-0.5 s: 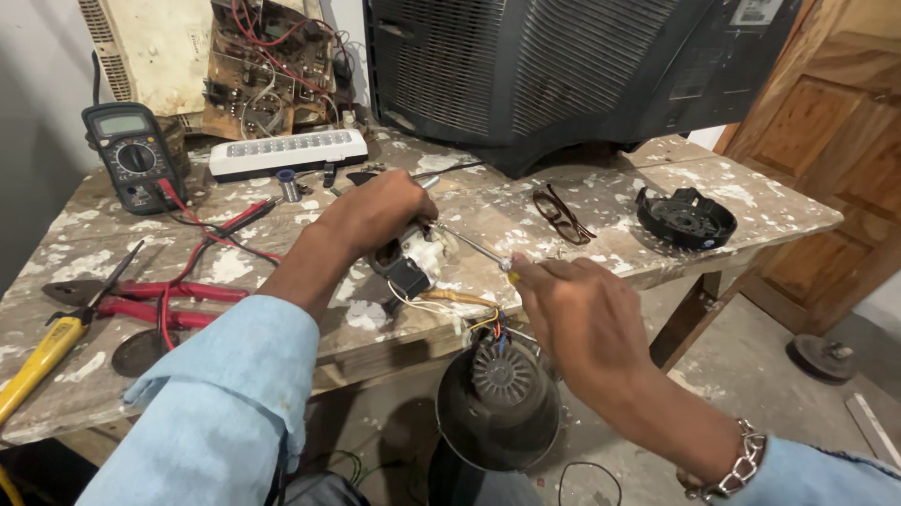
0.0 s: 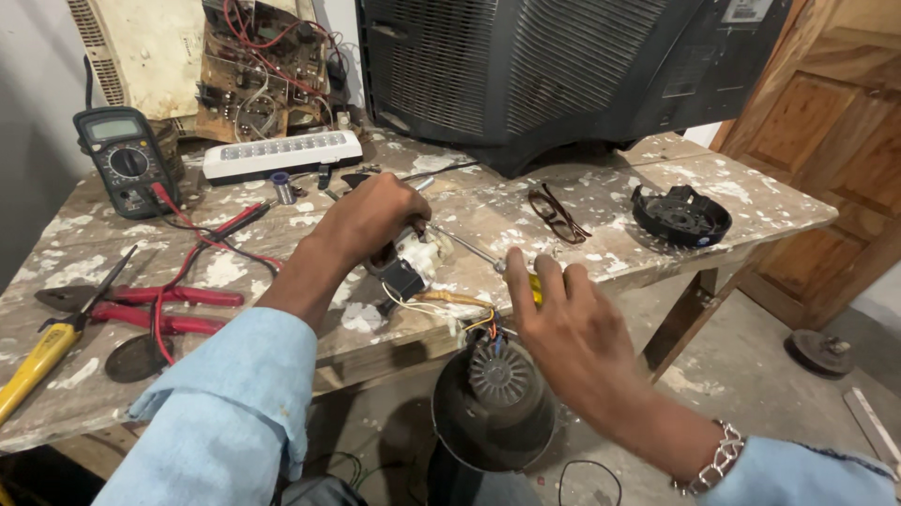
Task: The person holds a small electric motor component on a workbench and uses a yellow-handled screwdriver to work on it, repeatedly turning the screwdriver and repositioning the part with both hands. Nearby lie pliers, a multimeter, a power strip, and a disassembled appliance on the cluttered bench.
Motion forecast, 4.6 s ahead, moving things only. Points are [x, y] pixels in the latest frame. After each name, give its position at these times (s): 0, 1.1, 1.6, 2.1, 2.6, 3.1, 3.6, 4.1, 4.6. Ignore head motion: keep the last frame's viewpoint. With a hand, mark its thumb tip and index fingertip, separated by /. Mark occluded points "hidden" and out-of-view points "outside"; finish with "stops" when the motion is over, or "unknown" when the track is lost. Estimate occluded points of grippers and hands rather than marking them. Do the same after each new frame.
yellow-handled screwdriver: [508, 271] [517, 222] [460, 229] [463, 231] [465, 233] [460, 232] [454, 232] [457, 232] [474, 216]
right hand: [568, 310]/[523, 251] [476, 246]/[482, 245] [437, 255]/[446, 258] [435, 252]/[442, 249] [436, 252]/[446, 250] [432, 251]/[438, 252] [429, 255]/[434, 259] [432, 253]/[438, 251] [437, 229]/[442, 235]

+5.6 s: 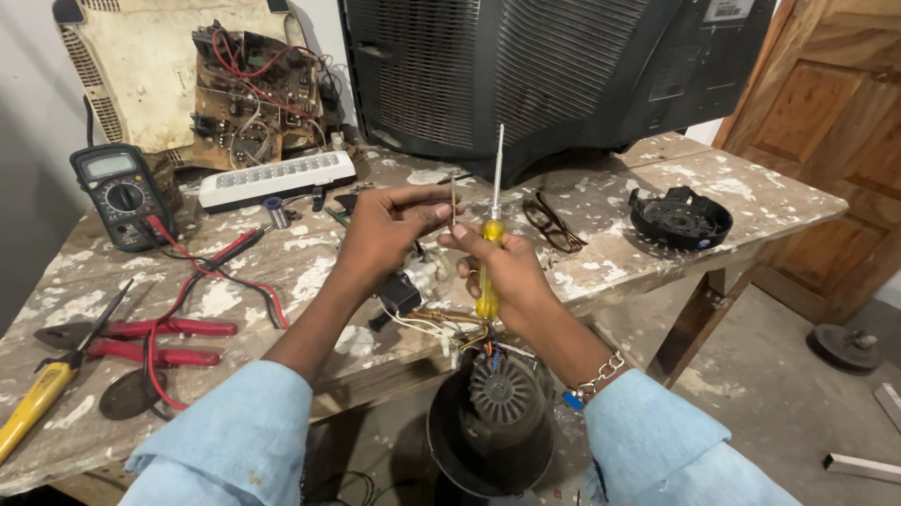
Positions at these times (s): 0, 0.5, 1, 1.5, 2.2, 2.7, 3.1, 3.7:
yellow-handled screwdriver: [494, 225] [489, 219] [487, 218] [470, 194] [460, 188] [539, 149] [534, 164] [521, 170]
left hand: [443, 214]/[449, 196] [445, 202]/[447, 185] [442, 185]/[451, 174] [335, 186]/[362, 186] [301, 187]/[353, 164] [391, 125]/[443, 111] [400, 156]/[445, 159] [390, 162]/[435, 172]
right hand: [459, 229]/[453, 231] [456, 217]/[451, 213] [458, 207]/[453, 206] [433, 178]/[422, 186] [434, 154]/[409, 168] [518, 116]/[494, 129] [512, 141]/[491, 159] [499, 145]/[478, 166]

